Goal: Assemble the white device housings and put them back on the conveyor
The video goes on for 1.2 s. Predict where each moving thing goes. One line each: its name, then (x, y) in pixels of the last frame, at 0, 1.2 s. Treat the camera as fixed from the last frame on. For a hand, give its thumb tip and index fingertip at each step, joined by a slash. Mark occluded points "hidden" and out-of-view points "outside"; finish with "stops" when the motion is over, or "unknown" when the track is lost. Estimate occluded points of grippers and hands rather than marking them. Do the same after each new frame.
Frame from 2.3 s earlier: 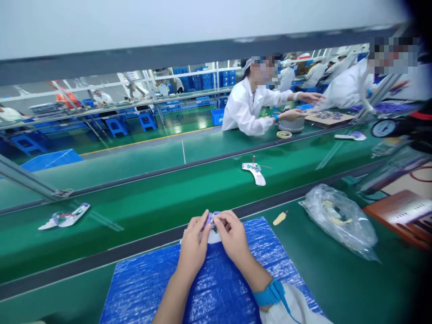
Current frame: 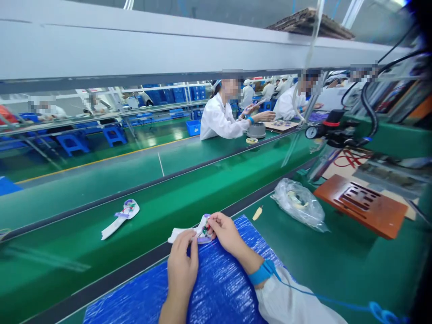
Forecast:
left hand: (194, 240)/(197, 237) (195, 238)/(195, 227)
right hand: (207, 218)/(207, 223) (201, 232)/(201, 240)

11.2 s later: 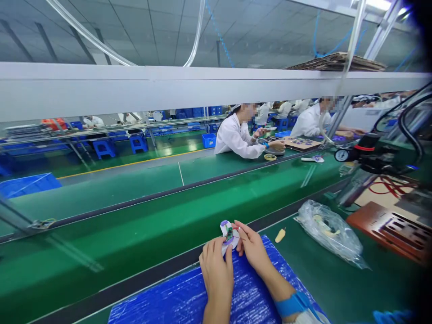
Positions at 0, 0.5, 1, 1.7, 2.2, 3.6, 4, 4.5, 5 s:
white device housing with purple trim: (229, 237) (233, 239) (239, 238) (259, 241) (268, 267) (269, 263) (264, 259) (264, 260) (262, 255)
right hand: (237, 226)/(233, 222) (234, 232)/(232, 236) (234, 232)/(234, 238) (233, 233)/(231, 232) (239, 245)/(232, 241) (246, 251)/(239, 250) (245, 250)/(241, 256) (246, 249)/(245, 256) (246, 254)/(243, 259)

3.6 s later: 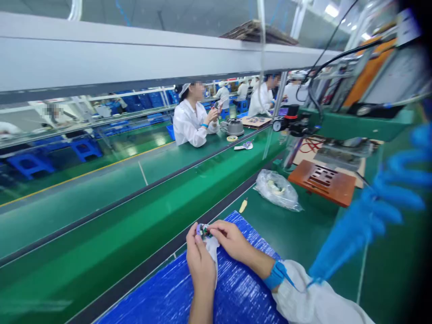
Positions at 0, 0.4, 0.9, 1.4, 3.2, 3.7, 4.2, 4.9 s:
white device housing with purple trim: (209, 241) (203, 239) (201, 241) (202, 237) (57, 267) stops
white device housing with purple trim: (244, 147) (244, 147) (244, 147) (244, 147) (204, 171) (204, 193) (203, 246) (193, 247)
left hand: (197, 234)/(195, 225) (195, 236)/(195, 226) (199, 235)/(200, 225) (202, 235)/(205, 225) (221, 180)/(216, 176) unknown

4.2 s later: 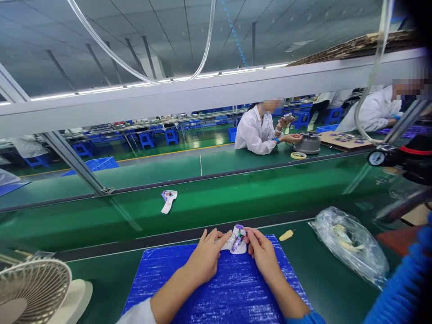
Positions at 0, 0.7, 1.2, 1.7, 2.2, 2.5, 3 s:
white device housing with purple trim: (235, 240) (220, 232) (231, 232) (235, 232) (241, 235) (242, 235) (225, 218)
left hand: (220, 255)/(234, 234) (225, 237)/(224, 233) (234, 248)/(236, 235) (233, 241)/(236, 234) (233, 243)/(238, 234) (234, 243)/(239, 233) (219, 214)/(216, 204)
right hand: (249, 231)/(243, 231) (242, 238)/(239, 243) (241, 240)/(240, 246) (239, 242)/(236, 246) (239, 244)/(237, 249) (240, 243)/(238, 248) (249, 234)/(250, 227)

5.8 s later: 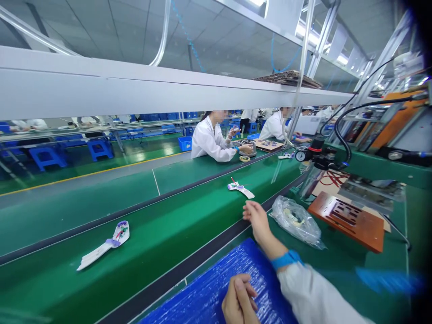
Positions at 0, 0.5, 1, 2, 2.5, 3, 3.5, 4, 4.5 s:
white device housing with purple trim: (241, 189) (224, 205) (226, 275) (231, 280) (231, 275) (232, 279) (232, 283) stops
left hand: (237, 278)/(250, 278) (227, 262)/(220, 251) (212, 294)/(215, 264) (222, 288)/(222, 272) (231, 288)/(224, 259) (217, 273)/(212, 264) (231, 307)/(224, 270) (235, 310)/(223, 262) (221, 270)/(204, 261)
right hand: (246, 201)/(245, 204) (223, 219)/(226, 222) (239, 247)/(232, 244) (233, 259)/(233, 265) (234, 259)/(234, 264) (233, 267)/(232, 273) (232, 267)/(230, 271) (232, 265)/(230, 270) (230, 275)/(229, 282)

